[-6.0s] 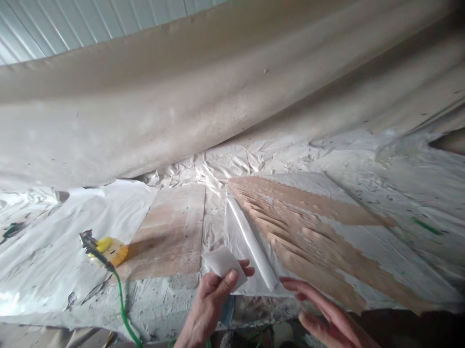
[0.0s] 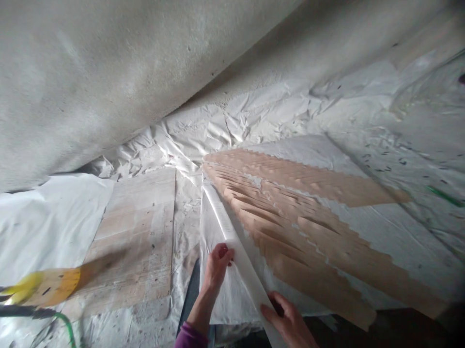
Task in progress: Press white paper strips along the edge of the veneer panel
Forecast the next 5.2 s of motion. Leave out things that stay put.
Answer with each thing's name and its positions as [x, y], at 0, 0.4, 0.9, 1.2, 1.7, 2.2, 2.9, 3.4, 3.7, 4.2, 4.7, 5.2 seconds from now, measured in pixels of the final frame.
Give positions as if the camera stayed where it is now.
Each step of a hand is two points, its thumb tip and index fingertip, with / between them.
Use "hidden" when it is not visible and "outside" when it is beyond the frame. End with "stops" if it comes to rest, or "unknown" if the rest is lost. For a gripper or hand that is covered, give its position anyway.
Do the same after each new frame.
white paper strip: [258, 295] [255, 289] [255, 288] [256, 291] [261, 308] [260, 308] [263, 319] [263, 318] [263, 317] [263, 316] [260, 311] [259, 312]
left hand: [234, 249]/[233, 250] [230, 243]/[230, 245] [230, 243]/[227, 244] [229, 243]/[223, 239] [228, 245]/[223, 241] [224, 248]/[223, 247] [231, 276]/[241, 270] [243, 274]/[240, 270] [242, 273]/[240, 270] [243, 273]/[240, 269] [238, 271]/[237, 269] [249, 306]/[256, 290]
right hand: [262, 303]/[260, 299] [258, 293]/[257, 293] [257, 292]/[257, 293] [257, 293]/[258, 292] [257, 295]/[259, 293] [257, 294]/[258, 292] [258, 294]/[257, 292] [258, 293]/[258, 293] [257, 292]/[258, 292] [264, 295]/[263, 292] [256, 301]/[249, 288] [259, 301]/[251, 295]

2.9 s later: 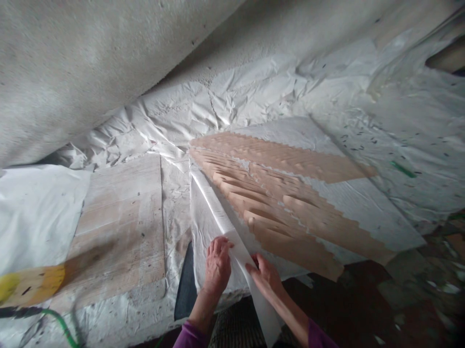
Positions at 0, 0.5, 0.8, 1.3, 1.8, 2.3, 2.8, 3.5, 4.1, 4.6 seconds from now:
left hand: [224, 253]/[233, 246] [235, 250]/[233, 247] [234, 249]/[233, 246] [235, 249]/[232, 246] [230, 248]/[229, 245] [241, 275]/[247, 262] stops
right hand: [249, 265]/[248, 263] [249, 264]/[249, 264] [248, 264]/[249, 264] [255, 265]/[254, 263] [248, 271]/[241, 261] [250, 271]/[243, 266] [258, 270]/[244, 265] [241, 244]/[241, 242] stops

